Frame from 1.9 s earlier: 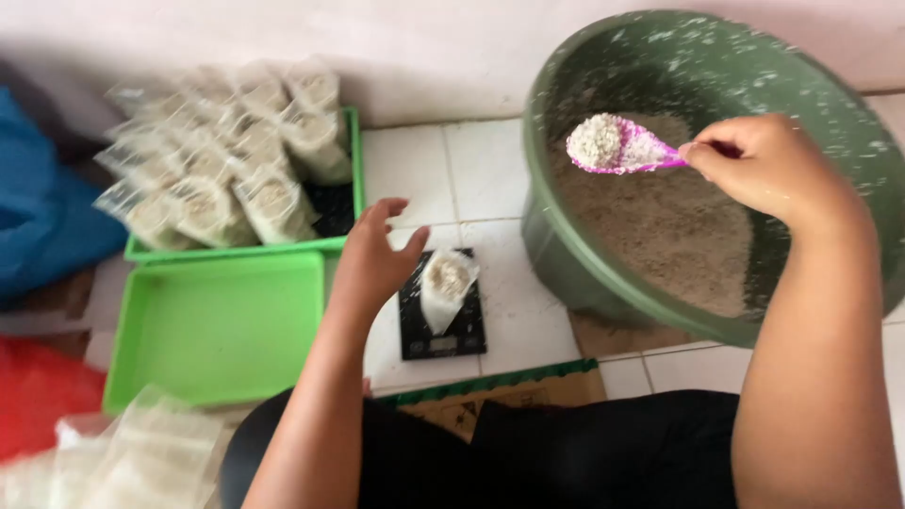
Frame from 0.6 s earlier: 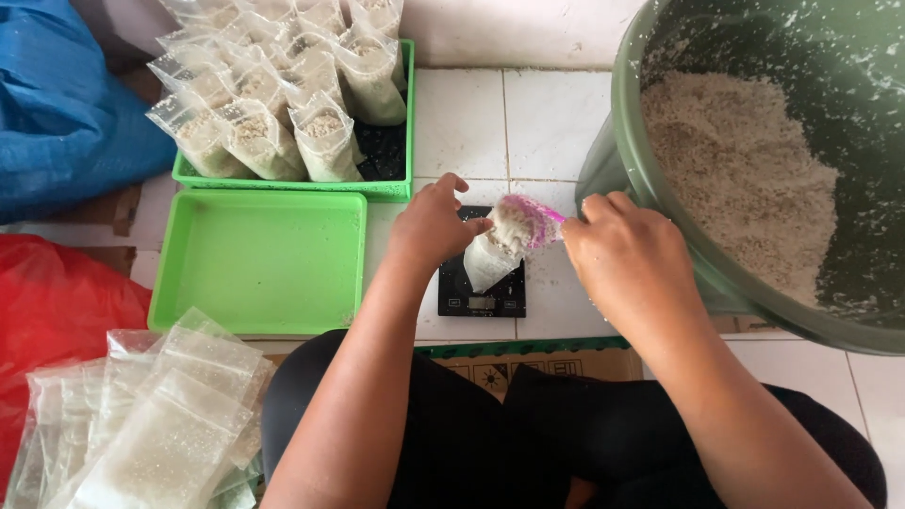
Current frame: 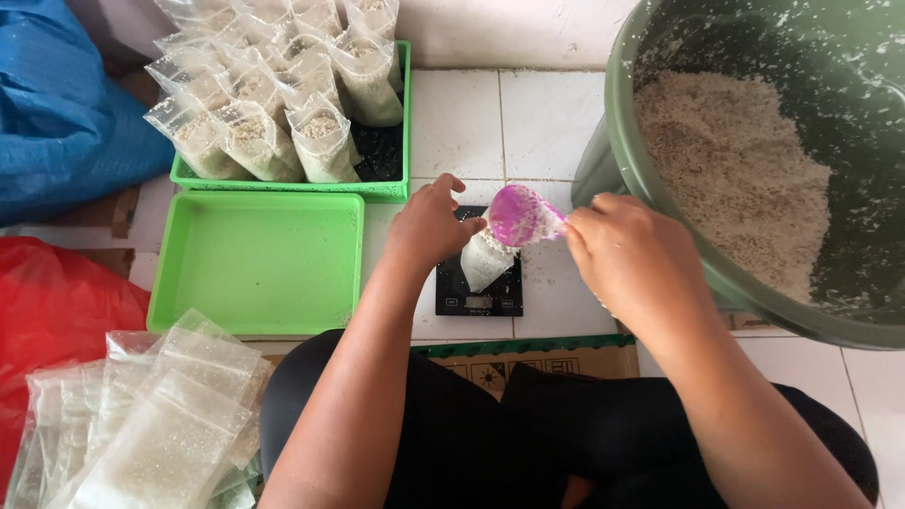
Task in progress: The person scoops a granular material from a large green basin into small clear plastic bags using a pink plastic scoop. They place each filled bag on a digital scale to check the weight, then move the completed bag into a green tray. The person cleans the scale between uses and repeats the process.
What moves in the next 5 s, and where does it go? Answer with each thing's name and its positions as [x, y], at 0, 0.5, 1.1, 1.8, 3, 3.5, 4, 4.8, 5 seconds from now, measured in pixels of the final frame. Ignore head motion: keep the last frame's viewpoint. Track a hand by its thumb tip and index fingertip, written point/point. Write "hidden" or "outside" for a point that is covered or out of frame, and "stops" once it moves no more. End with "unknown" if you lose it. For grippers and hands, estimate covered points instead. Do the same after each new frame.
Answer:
pink plastic scoop: [534, 219] [534, 225] [550, 210] [553, 207] [739, 150] [661, 178] [683, 163] [641, 169] [576, 199]
clear plastic bag of grains: [486, 257] [487, 257] [488, 239] [488, 239] [488, 239] [488, 239] [490, 242] stops
left hand: [481, 225]/[460, 192] [482, 226]/[464, 192] [478, 173]/[452, 149] [471, 187]/[453, 165] [592, 220]/[627, 197] [617, 251]/[654, 205] [586, 212]/[598, 149] [492, 202]/[466, 197] [488, 218]/[469, 206]
right hand: [579, 228]/[598, 258] [570, 233]/[592, 255] [597, 219]/[613, 245] [602, 219]/[618, 245] [806, 157]/[804, 171] [692, 184]/[690, 187] [724, 163]/[718, 169] [705, 191]/[690, 186] [625, 212]/[619, 217]

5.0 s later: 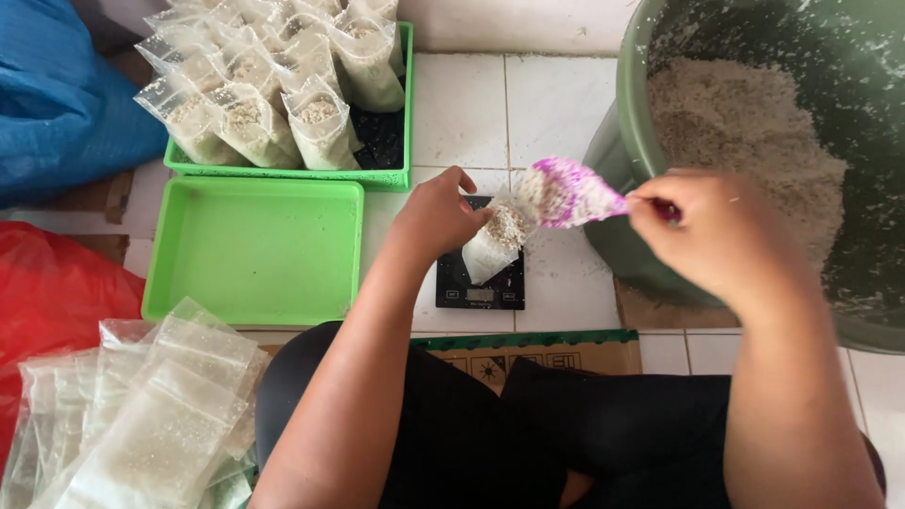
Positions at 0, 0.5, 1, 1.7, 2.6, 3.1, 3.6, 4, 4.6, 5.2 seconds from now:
pink plastic scoop: [583, 197] [557, 208] [551, 208] [556, 205] [568, 197] [808, 152] [885, 138] [640, 170] [549, 200] [535, 219]
left hand: [490, 213]/[470, 200] [488, 213]/[471, 196] [488, 213]/[474, 194] [491, 205]/[481, 187] [481, 151]/[477, 142] [647, 270]/[685, 227] [661, 287]/[725, 246] [475, 159]/[465, 167] [471, 232]/[470, 224] [471, 230]/[469, 230]
right hand: [634, 211]/[626, 215] [601, 210]/[612, 229] [595, 207]/[609, 228] [603, 205]/[616, 225] [618, 203]/[627, 218] outside/[875, 182] outside [697, 198]/[683, 187] [596, 222]/[606, 253] [579, 234]/[605, 265]

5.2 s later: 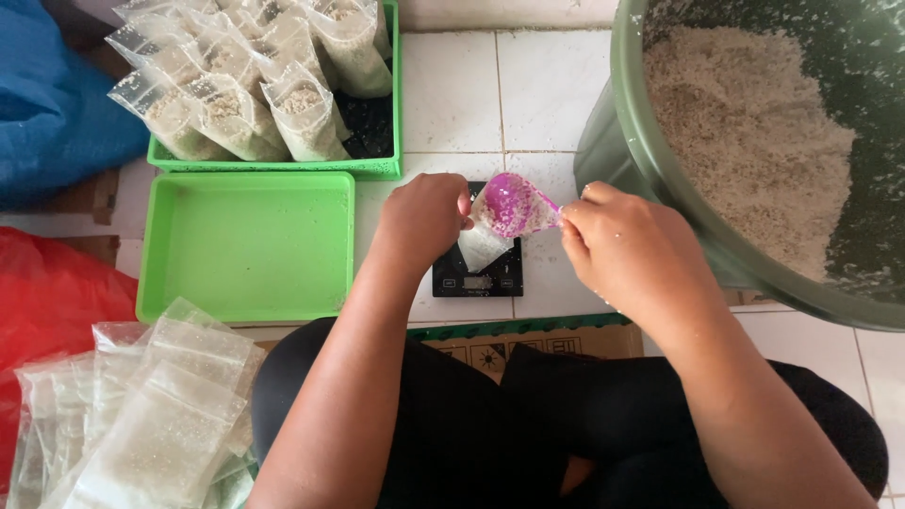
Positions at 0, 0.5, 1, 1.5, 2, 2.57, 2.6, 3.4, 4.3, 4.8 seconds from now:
pink plastic scoop: [527, 208] [527, 209] [582, 175] [667, 143] [558, 196] [559, 190] [560, 192] [550, 191] [553, 192] [551, 184]
left hand: [464, 220]/[462, 220] [460, 221]/[463, 219] [473, 155]/[468, 156] [493, 136]/[490, 139] [467, 121]/[463, 114] stops
right hand: [573, 222]/[601, 253] [578, 216]/[592, 239] [640, 196]/[625, 185] [727, 156]/[723, 147] [605, 204]/[597, 200] [614, 199]/[607, 198] [613, 199]/[606, 199] [604, 193]/[613, 201] [608, 195]/[615, 203] [606, 187]/[615, 197]

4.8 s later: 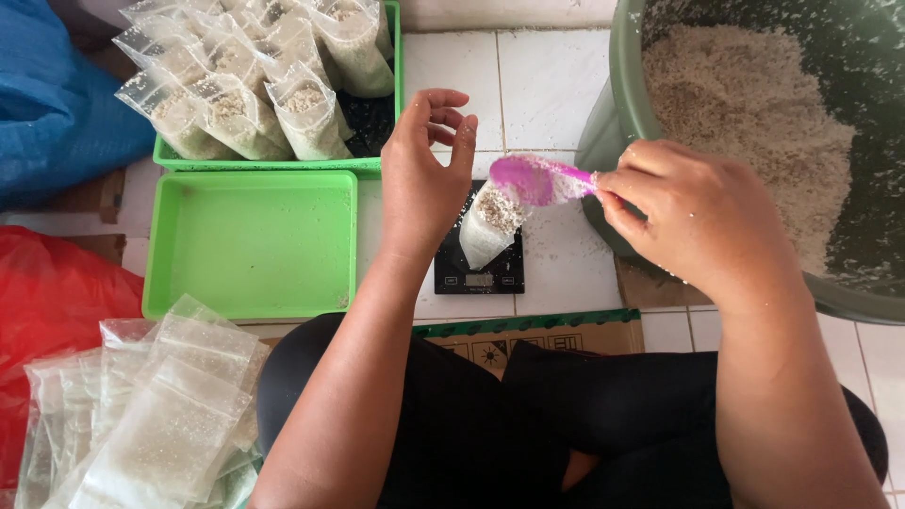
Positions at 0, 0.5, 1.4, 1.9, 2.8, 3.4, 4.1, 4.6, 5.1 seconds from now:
pink plastic scoop: [552, 181] [547, 186] [553, 169] [565, 163] [549, 173] [549, 169] [862, 66] [731, 216] [709, 205]
left hand: [469, 122]/[465, 106] [468, 122]/[464, 106] [457, 113]/[452, 102] [442, 106]/[426, 84] [436, 102]/[420, 82] [438, 103]/[425, 84] [502, 128]/[499, 133] [654, 230]/[716, 192] [587, 207]/[621, 144]
right hand: [606, 184]/[615, 193] [604, 186]/[607, 197] [611, 175]/[619, 188] [632, 158]/[641, 186] [609, 175]/[621, 198] [613, 171]/[629, 199] outside [786, 235]/[764, 228] [697, 214]/[699, 217]

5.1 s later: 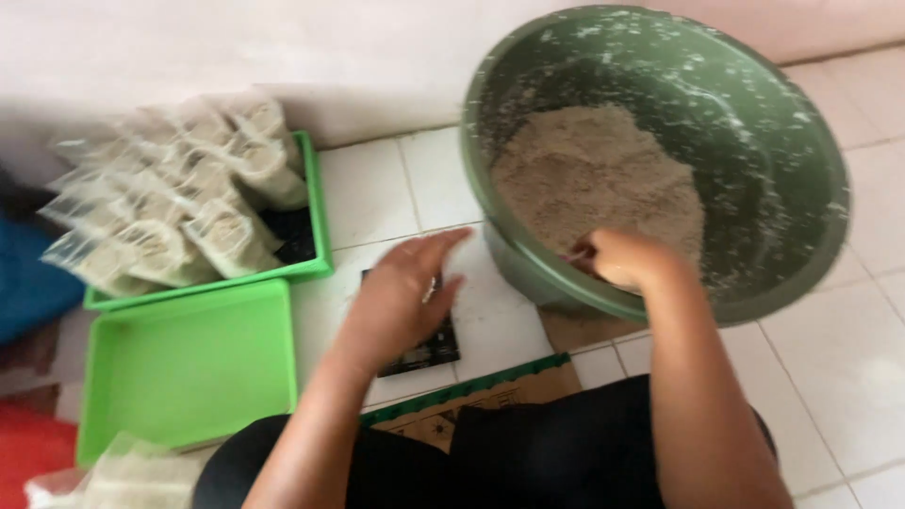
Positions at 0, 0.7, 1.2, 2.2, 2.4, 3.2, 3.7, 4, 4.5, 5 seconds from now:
clear plastic bag of grains: [402, 303] [400, 303] [388, 228] [391, 220] [387, 222] [393, 312] [394, 317] [398, 310] [396, 310] [398, 299]
left hand: [461, 282]/[469, 229] [396, 264]/[406, 259] [361, 216]/[365, 217] [360, 228]/[368, 224] [355, 221]/[362, 218] [363, 307]/[366, 306] [373, 318]/[374, 310] [371, 302]/[374, 302] [373, 303]/[376, 301] [367, 290]/[371, 293]
right hand: [570, 264]/[578, 265] [423, 316]/[428, 317] [428, 223]/[431, 229] [420, 220]/[417, 220] [422, 217]/[418, 217] [439, 307]/[435, 301] [422, 308]/[416, 308] [436, 287]/[428, 290] [430, 292]/[424, 291] [441, 280]/[433, 282]

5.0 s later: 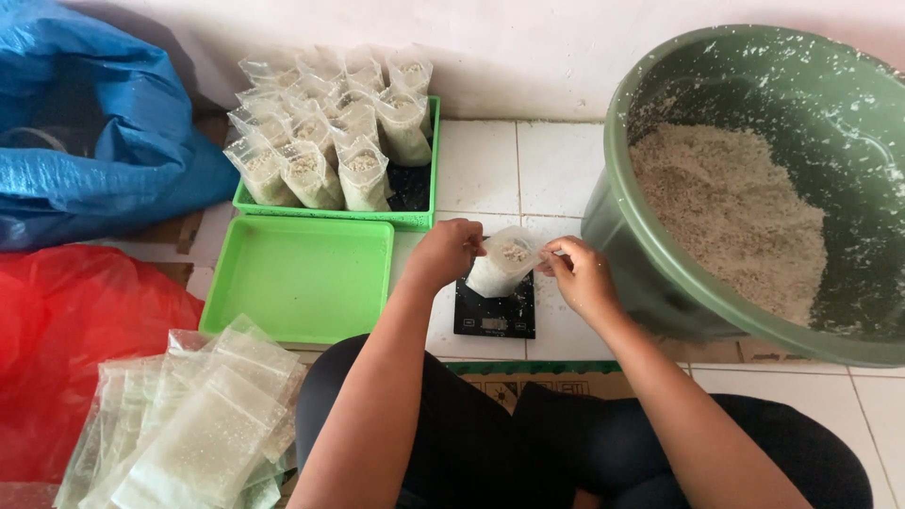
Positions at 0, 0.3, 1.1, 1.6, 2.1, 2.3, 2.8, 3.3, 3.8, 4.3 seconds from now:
clear plastic bag of grains: [502, 262] [505, 258] [512, 241] [458, 199] [418, 132] [424, 137] [405, 149] [404, 148] [405, 157] [405, 157]
left hand: [473, 247]/[477, 251] [502, 314]/[467, 269] [534, 280]/[492, 247] [488, 229]/[443, 210] [434, 158]/[394, 149] [433, 163]/[401, 156] [423, 163]/[384, 159] [421, 170]/[385, 171] [461, 203]/[444, 195] [467, 301]/[460, 298]
right hand: [549, 253]/[542, 253] [543, 255]/[540, 256] [544, 246]/[543, 248] [678, 201]/[686, 190] [701, 195]/[693, 185] [695, 196]/[689, 185] [653, 211]/[668, 189] [645, 211]/[666, 192] [608, 252]/[610, 233] [532, 312]/[533, 303]

